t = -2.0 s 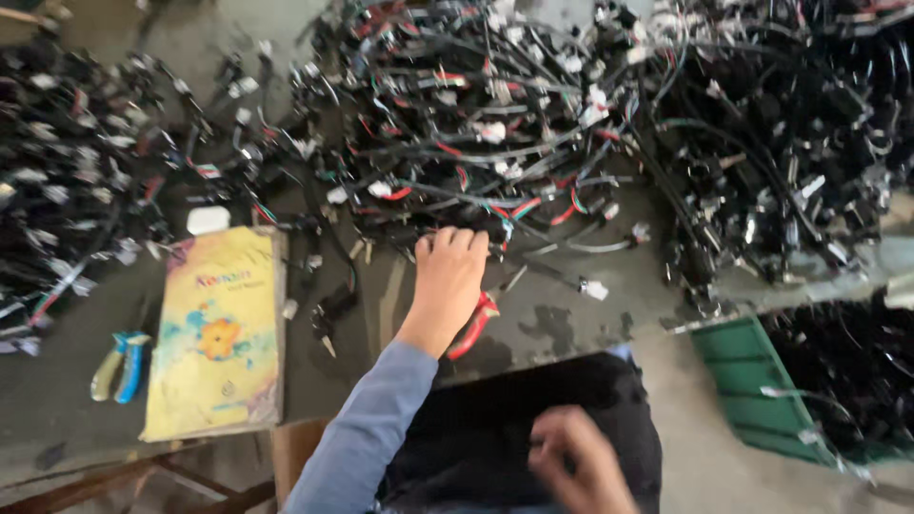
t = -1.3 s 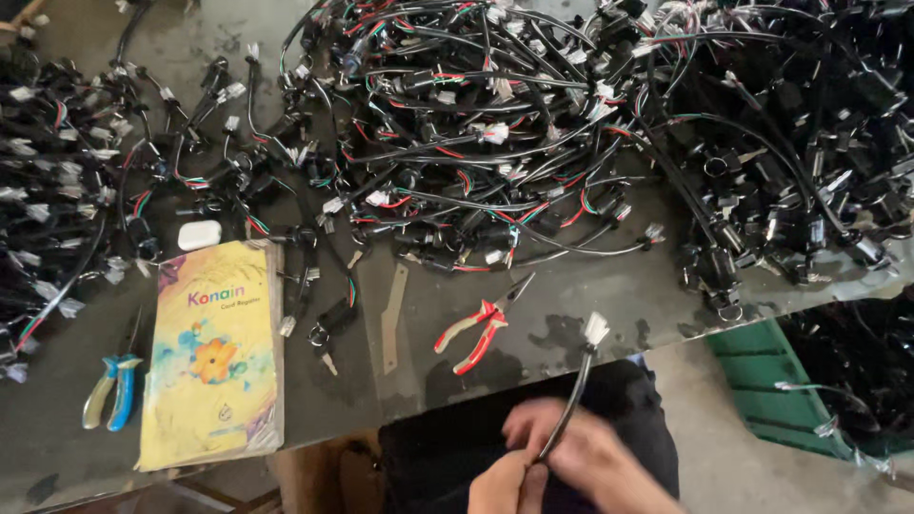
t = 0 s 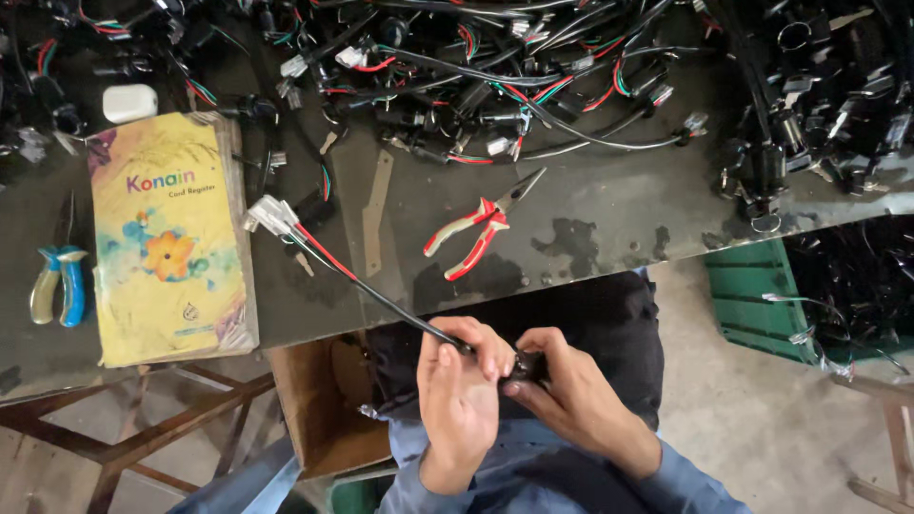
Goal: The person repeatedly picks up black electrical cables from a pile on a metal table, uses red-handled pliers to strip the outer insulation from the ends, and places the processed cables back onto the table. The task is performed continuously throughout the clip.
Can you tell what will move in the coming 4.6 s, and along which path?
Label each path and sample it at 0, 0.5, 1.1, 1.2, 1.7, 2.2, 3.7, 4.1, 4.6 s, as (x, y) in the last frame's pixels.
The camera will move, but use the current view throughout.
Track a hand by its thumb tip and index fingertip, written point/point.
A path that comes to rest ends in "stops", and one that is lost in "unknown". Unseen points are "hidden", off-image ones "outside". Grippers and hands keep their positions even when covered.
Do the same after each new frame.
red-handled pliers: (488, 217) (488, 217) (488, 217) (488, 217) (488, 217) (488, 217) (547, 371) (552, 373) (528, 380)
black cable with key switch and white connectors: (414, 321) (420, 329) (416, 409) (416, 432) (426, 331) (442, 382) (483, 309) (476, 325) (497, 288)
left hand: (448, 350)/(476, 339) (435, 342)/(474, 336) (514, 386)/(490, 349) (513, 383)/(487, 348) (514, 384)/(480, 335) (540, 395)/(539, 373) (554, 392)/(549, 365) (563, 388)/(562, 351) (528, 388)/(521, 368)
right hand: (519, 391)/(528, 356) (539, 386)/(523, 363) (530, 387)/(524, 356) (530, 392)/(528, 356) (526, 405)/(523, 365) (533, 405)/(534, 379) (588, 391)/(572, 344) (576, 388)/(561, 350) (561, 365)/(561, 330)

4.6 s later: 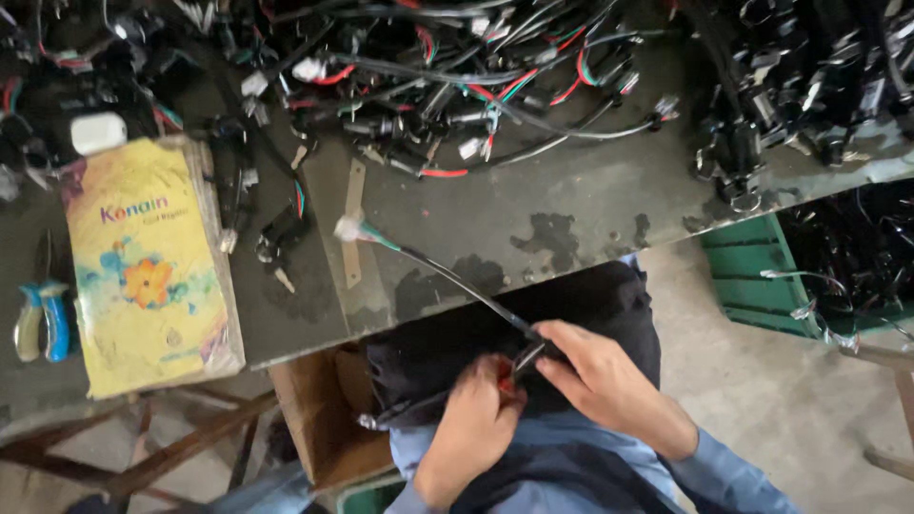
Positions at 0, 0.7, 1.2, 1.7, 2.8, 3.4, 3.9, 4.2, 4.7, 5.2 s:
red-handled pliers: (510, 378) (513, 373) (517, 377) (484, 338) (468, 223) stops
black cable with key switch and white connectors: (468, 290) (454, 300) (435, 380) (753, 175) hidden hidden hidden hidden hidden hidden
black cable with key switch and white connectors: hidden hidden hidden hidden (534, 344) (434, 330) (449, 346) (535, 352) (544, 368) (550, 361)
left hand: (513, 386)/(504, 366) (522, 382)/(506, 363) (525, 381)/(522, 351) (494, 363)/(469, 343) (518, 379)/(524, 366) (409, 352)/(453, 357) (452, 383)/(489, 382) (512, 372)/(515, 389) (514, 384)/(507, 382) (520, 379)/(510, 380)
right hand: (539, 360)/(536, 325) (544, 361)/(547, 327) (560, 418)/(553, 383) (736, 245)/(767, 199) (546, 355)/(523, 350) (495, 418)/(481, 379) (506, 380)/(507, 353) (594, 324)/(587, 298) (611, 324)/(619, 278) (618, 318)/(614, 307)

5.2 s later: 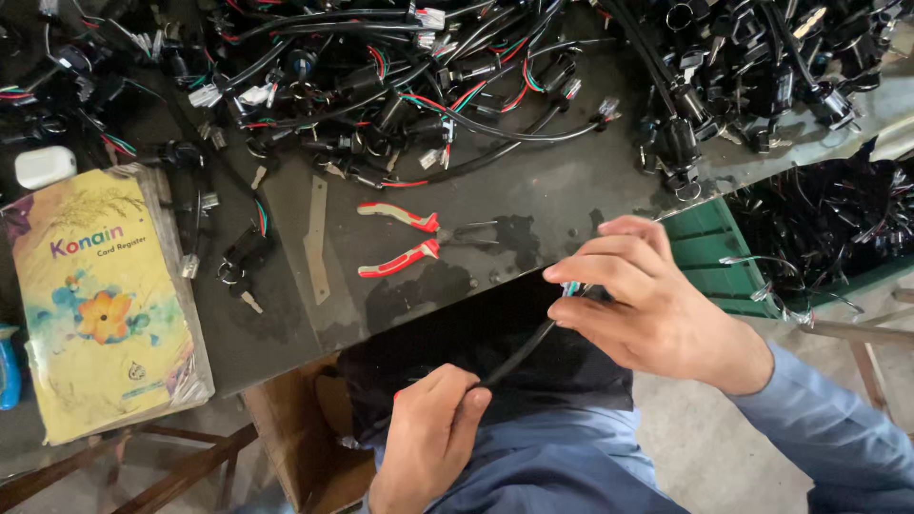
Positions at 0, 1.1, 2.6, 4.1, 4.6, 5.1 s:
red-handled pliers: (427, 237) (427, 237) (427, 237) (485, 369) (479, 375) (474, 388)
black cable with key switch and white connectors: (507, 368) (333, 357) (368, 353) (437, 314) (425, 311) (419, 299)
left hand: (481, 389)/(473, 391) (351, 383)/(381, 379) (468, 371)/(469, 355) (502, 370)/(489, 349) (488, 392)/(476, 370) (477, 401)/(463, 386)
right hand: (566, 319)/(559, 309) (465, 394)/(464, 358) (475, 381)/(478, 355) (513, 390)/(486, 347) (506, 382)/(485, 330) (496, 370)/(483, 340)

